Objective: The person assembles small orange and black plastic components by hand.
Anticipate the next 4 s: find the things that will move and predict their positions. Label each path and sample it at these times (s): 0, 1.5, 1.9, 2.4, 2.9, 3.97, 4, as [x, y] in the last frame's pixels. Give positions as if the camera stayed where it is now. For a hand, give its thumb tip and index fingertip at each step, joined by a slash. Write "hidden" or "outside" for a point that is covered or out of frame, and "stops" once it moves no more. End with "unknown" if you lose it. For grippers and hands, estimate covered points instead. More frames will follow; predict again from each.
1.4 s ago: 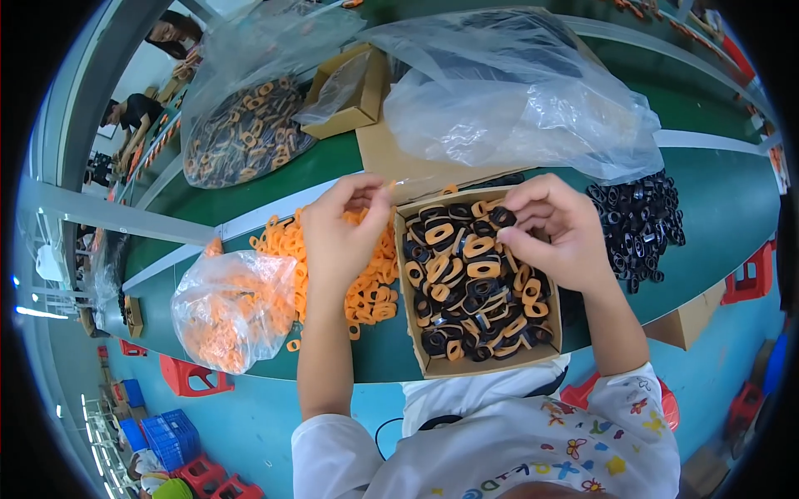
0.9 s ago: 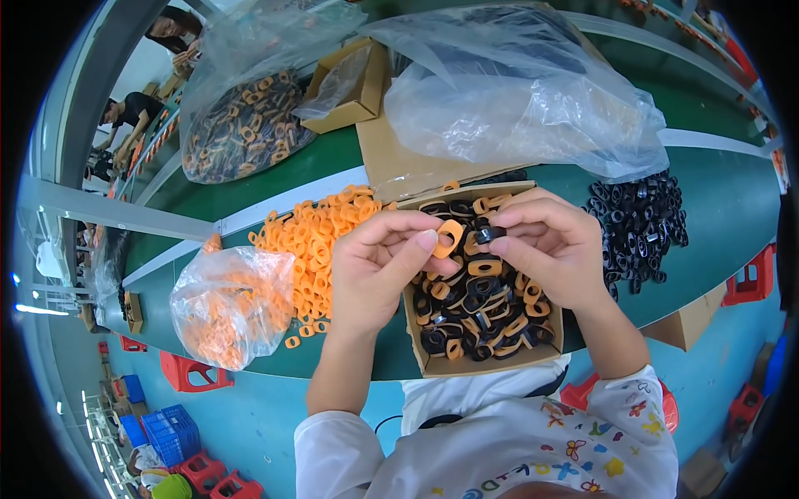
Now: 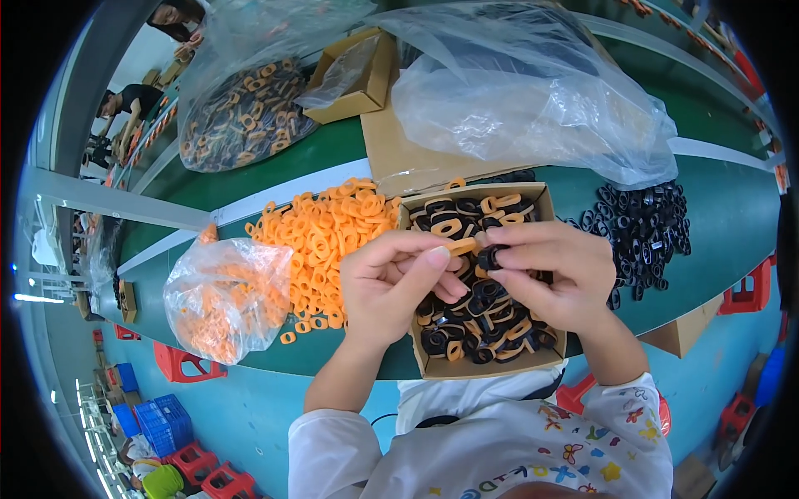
orange oval plastic ring: [461, 247] [481, 264] [470, 249] [468, 253] hidden hidden hidden
black oval plastic piece: [492, 257] [484, 275] [470, 259] [471, 259] hidden hidden hidden
left hand: [436, 253]/[442, 241] [466, 285]/[469, 267] [451, 259]/[456, 252] [457, 275]/[456, 244] [371, 215]/[366, 198] [445, 264]/[452, 228] [447, 263]/[454, 228]
right hand: [497, 273]/[504, 254] [498, 282]/[501, 255] [594, 200]/[596, 191] [569, 233]/[570, 215] [568, 203]/[566, 189] [508, 277]/[501, 226] [506, 276]/[501, 227]

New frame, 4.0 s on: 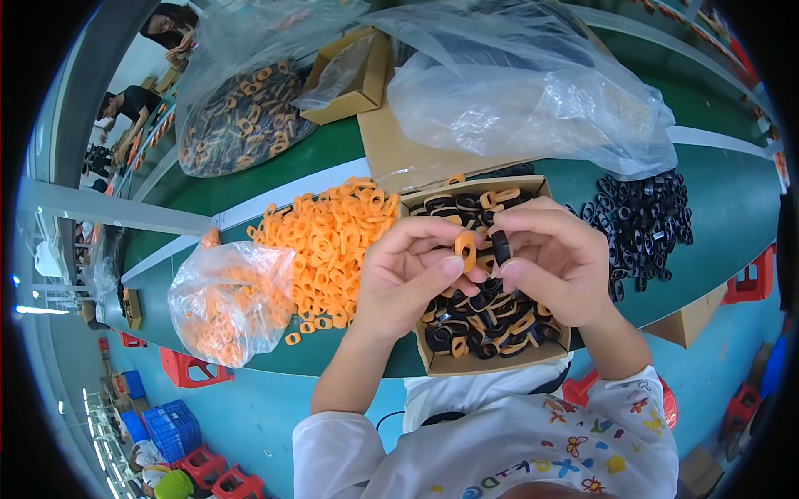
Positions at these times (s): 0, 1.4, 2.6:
black oval plastic piece: [501, 247] [477, 279] [480, 276]
left hand: [448, 259]/[454, 224] [453, 270]/[468, 255] [462, 270]/[472, 257]
right hand: [508, 271]/[500, 221] [496, 282]/[490, 256] [493, 280]/[489, 256]

